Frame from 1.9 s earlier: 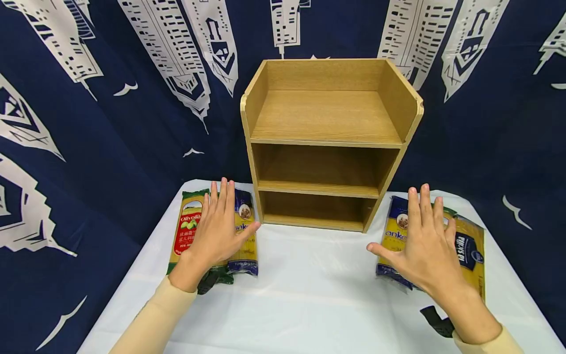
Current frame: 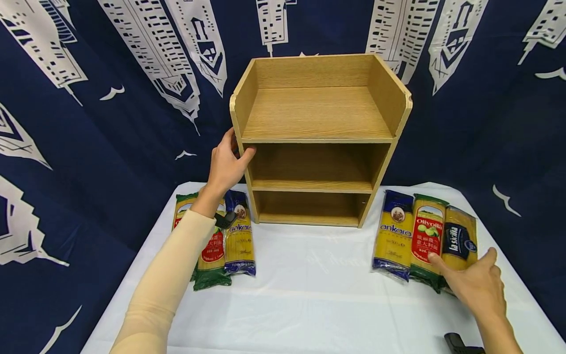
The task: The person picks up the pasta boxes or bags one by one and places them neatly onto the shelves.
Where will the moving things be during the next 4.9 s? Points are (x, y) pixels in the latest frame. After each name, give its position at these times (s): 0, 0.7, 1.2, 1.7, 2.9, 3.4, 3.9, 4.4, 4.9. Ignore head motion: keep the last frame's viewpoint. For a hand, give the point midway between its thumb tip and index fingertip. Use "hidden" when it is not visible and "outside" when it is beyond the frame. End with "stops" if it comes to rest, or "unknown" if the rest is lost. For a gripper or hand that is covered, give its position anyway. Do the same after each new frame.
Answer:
La Sicilia spaghetti bag: (459, 246) (459, 246) (460, 245) (457, 249) hidden (447, 219) (431, 214) (376, 199) (377, 172)
right hand: (470, 252) (476, 277) (468, 275) (463, 271) unknown

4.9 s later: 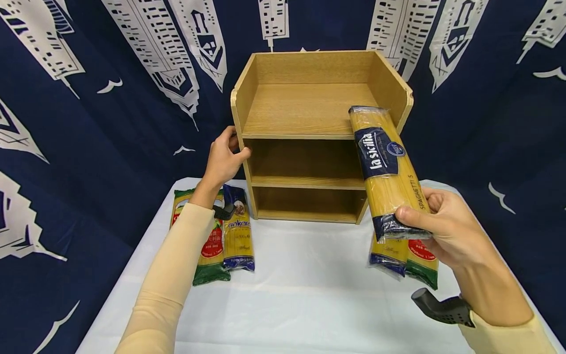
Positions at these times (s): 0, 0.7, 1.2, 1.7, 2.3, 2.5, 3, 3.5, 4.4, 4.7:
La Sicilia spaghetti bag: (386, 166) (378, 140) (374, 131) (373, 129) (368, 117) (367, 115) (363, 106) stops
right hand: (399, 202) (391, 163) (392, 154) (396, 156) (393, 141) (390, 139) (385, 134) (386, 133) (417, 166) (412, 187)

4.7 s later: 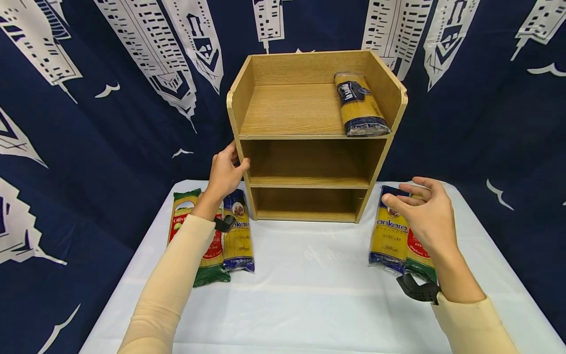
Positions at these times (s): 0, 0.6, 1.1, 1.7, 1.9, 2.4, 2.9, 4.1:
right hand: (408, 185) (402, 216) (398, 234) (396, 245) (391, 247) (389, 251) (391, 246) (390, 242)

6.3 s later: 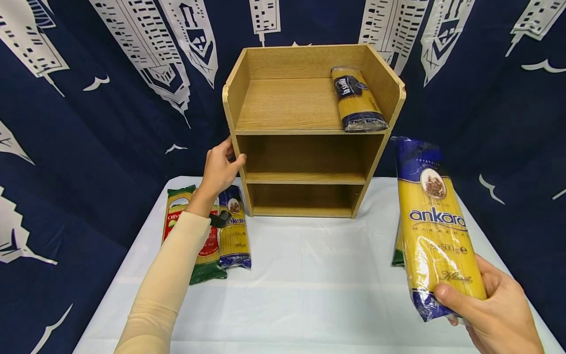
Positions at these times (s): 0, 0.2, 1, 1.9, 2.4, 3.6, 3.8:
yellow and blue Ankara spaghetti bag: (436, 228) (441, 224) (405, 193) (341, 163) (328, 153) (321, 128) (321, 128)
right hand: (443, 267) (448, 267) (414, 236) (350, 197) (335, 180) (324, 150) (333, 154)

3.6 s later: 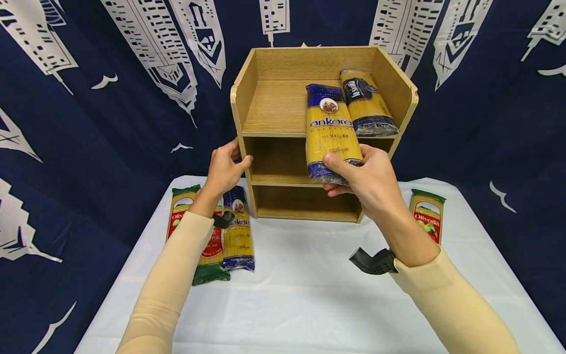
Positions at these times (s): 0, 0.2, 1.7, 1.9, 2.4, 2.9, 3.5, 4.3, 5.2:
yellow and blue Ankara spaghetti bag: (332, 132) (331, 131) (328, 114) (328, 110) (328, 104) stops
left hand: (255, 144) (255, 144) (255, 144) (255, 145) (255, 145) (255, 145) (253, 152) (219, 205) (231, 239)
right hand: (334, 154) (342, 158) (346, 138) (347, 134) (347, 128) (348, 131) (391, 116) (412, 93) (411, 94)

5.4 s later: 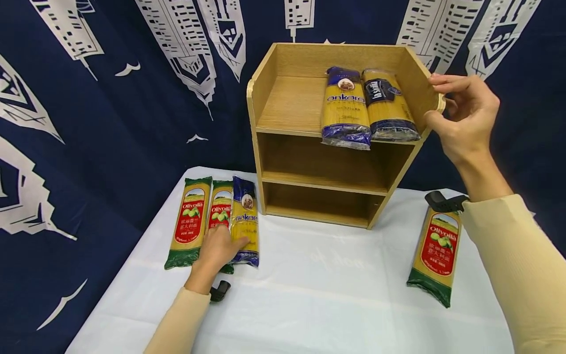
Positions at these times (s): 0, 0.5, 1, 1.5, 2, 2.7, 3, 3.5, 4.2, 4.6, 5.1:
yellow and blue Ankara spaghetti bag: (245, 221) (248, 221) (248, 221) (247, 223) (241, 227) (227, 221) (225, 223) (229, 233) (270, 205) (278, 177) (281, 150)
left hand: (246, 239) (254, 237) (254, 239) (255, 238) (251, 238) (234, 237) (232, 242) (231, 256) (269, 227) (278, 197) (279, 165)

